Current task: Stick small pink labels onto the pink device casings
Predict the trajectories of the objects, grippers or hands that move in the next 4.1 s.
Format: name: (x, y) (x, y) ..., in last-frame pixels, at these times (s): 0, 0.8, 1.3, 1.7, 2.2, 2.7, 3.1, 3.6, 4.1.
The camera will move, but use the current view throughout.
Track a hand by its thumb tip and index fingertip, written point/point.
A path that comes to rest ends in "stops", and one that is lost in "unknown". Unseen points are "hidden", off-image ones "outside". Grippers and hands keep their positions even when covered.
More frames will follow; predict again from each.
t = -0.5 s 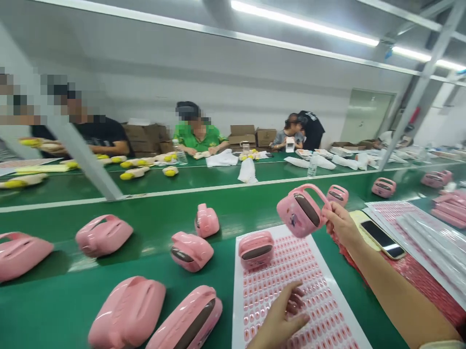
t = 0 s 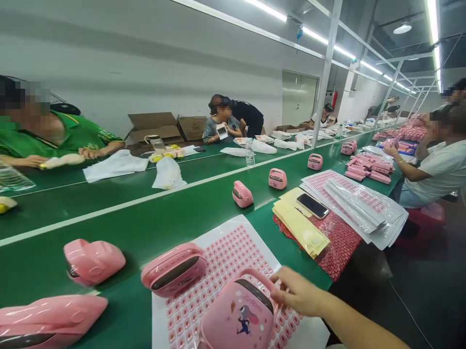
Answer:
pink device casing: (239, 312) (236, 314) (240, 314) (244, 318) (257, 318) (257, 318) (245, 326) outside outside
right hand: (274, 283)/(273, 283) (317, 237)/(317, 241) (316, 236)/(318, 238) (302, 252)/(306, 254) (266, 311)/(272, 307) (267, 304)/(270, 306) (305, 243)/(305, 245) (304, 250)/(302, 247) outside

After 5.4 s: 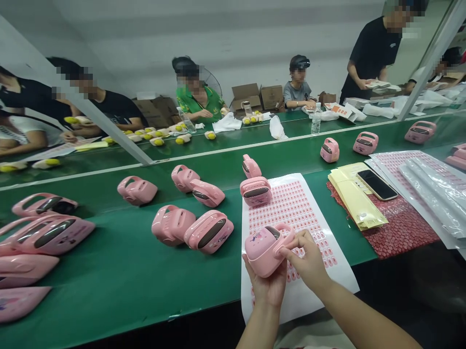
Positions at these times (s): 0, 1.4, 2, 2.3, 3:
pink device casing: (268, 249) (233, 265) (284, 273) (287, 274) (287, 270)
left hand: (248, 250)/(265, 232) (207, 274)/(228, 246) (288, 301)/(268, 253) (290, 298)/(273, 252) (290, 294)/(272, 252)
right hand: (280, 248)/(285, 252) (262, 282)/(268, 284) (286, 259)/(289, 257) (288, 262)/(290, 263) (292, 275)/(285, 260)

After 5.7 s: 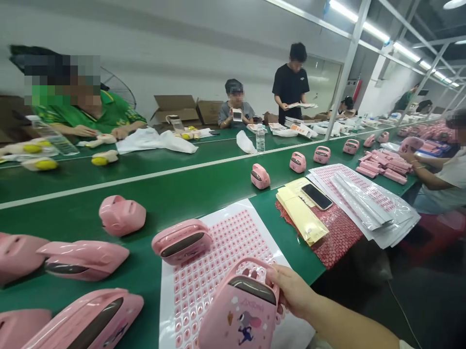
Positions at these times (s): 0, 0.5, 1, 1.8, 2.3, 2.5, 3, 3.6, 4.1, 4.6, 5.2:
pink device casing: (240, 312) (229, 307) (237, 307) (244, 304) (243, 301) (240, 299) (211, 315) (205, 333) (215, 322) (242, 307) (241, 313)
right hand: (263, 272)/(269, 289) (310, 229)/(310, 234) (306, 230)/(309, 235) (253, 290)/(259, 291) (254, 294)/(257, 300) (276, 263)/(276, 266) (290, 270)/(284, 263) (301, 307)/(288, 299) (289, 293)/(294, 297) (256, 296)/(261, 307) (251, 305)/(262, 279)

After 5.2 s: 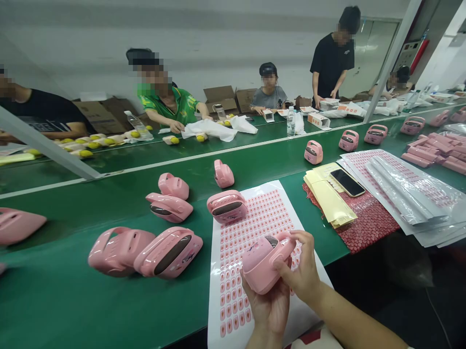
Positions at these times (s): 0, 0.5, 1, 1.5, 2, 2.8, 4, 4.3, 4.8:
pink device casing: (267, 262) (250, 267) (263, 275) (281, 285) (279, 284) (273, 264) (284, 152) stops
left hand: (248, 272)/(262, 242) (229, 274)/(250, 247) (261, 304)/(233, 256) (274, 314)/(261, 265) (279, 308)/(265, 266) (264, 283)/(248, 243) (267, 240)/(271, 234) (268, 238)/(271, 233) (316, 233)/(310, 230)
right hand: (275, 261)/(285, 244) (311, 278)/(305, 272) (309, 263)/(314, 268) (277, 271)/(282, 273) (282, 279)/(280, 267) (285, 248)/(290, 257) (320, 223)/(322, 206) (329, 223)/(328, 211) (366, 193)/(357, 196)

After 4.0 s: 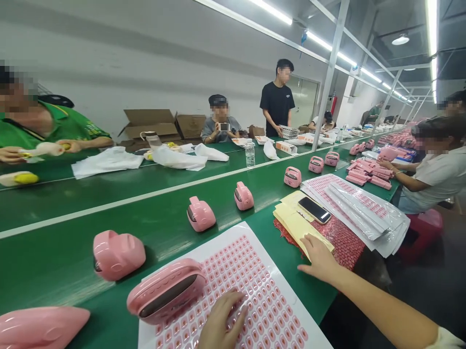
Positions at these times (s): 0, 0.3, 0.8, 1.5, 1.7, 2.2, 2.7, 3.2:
pink device casing: (200, 214) (200, 214) (200, 214) (200, 214) (200, 214) (200, 214) (215, 205) (234, 329)
yellow label backing sheet: (300, 228) (300, 228) (309, 232) (310, 270) (300, 275) (295, 284) stops
left hand: (242, 311)/(245, 299) (242, 308)/(245, 297) (299, 274)/(291, 273) (308, 284)/(291, 284) (303, 280)/(288, 287) (257, 293)/(257, 274) (247, 290)/(249, 277) (208, 343)/(212, 293)
right hand: (300, 260)/(298, 239) (308, 257)/(304, 243) (337, 222)/(330, 225) (336, 313)/(324, 306) (323, 312)/(308, 306) (251, 232)/(246, 231) (223, 200)/(224, 200) (256, 263)/(258, 282)

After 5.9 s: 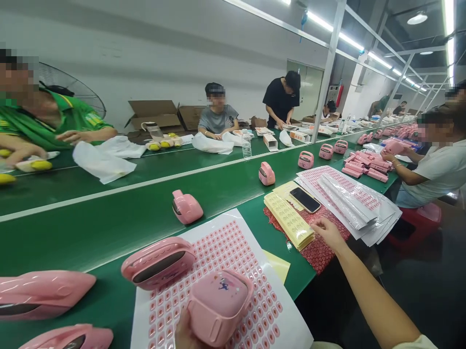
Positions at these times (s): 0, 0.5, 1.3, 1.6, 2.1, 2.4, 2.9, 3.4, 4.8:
pink device casing: hidden (242, 292) (233, 296) (214, 310) (193, 329) (188, 331) (233, 308) (232, 312) (250, 343)
right hand: (309, 225)/(314, 228) (242, 287)/(254, 283) (283, 238)/(284, 241) (305, 223)/(308, 225) (277, 328)/(269, 323) (275, 322)/(279, 327) (244, 299)/(253, 306) (245, 294)/(251, 269) (251, 322)/(253, 322)

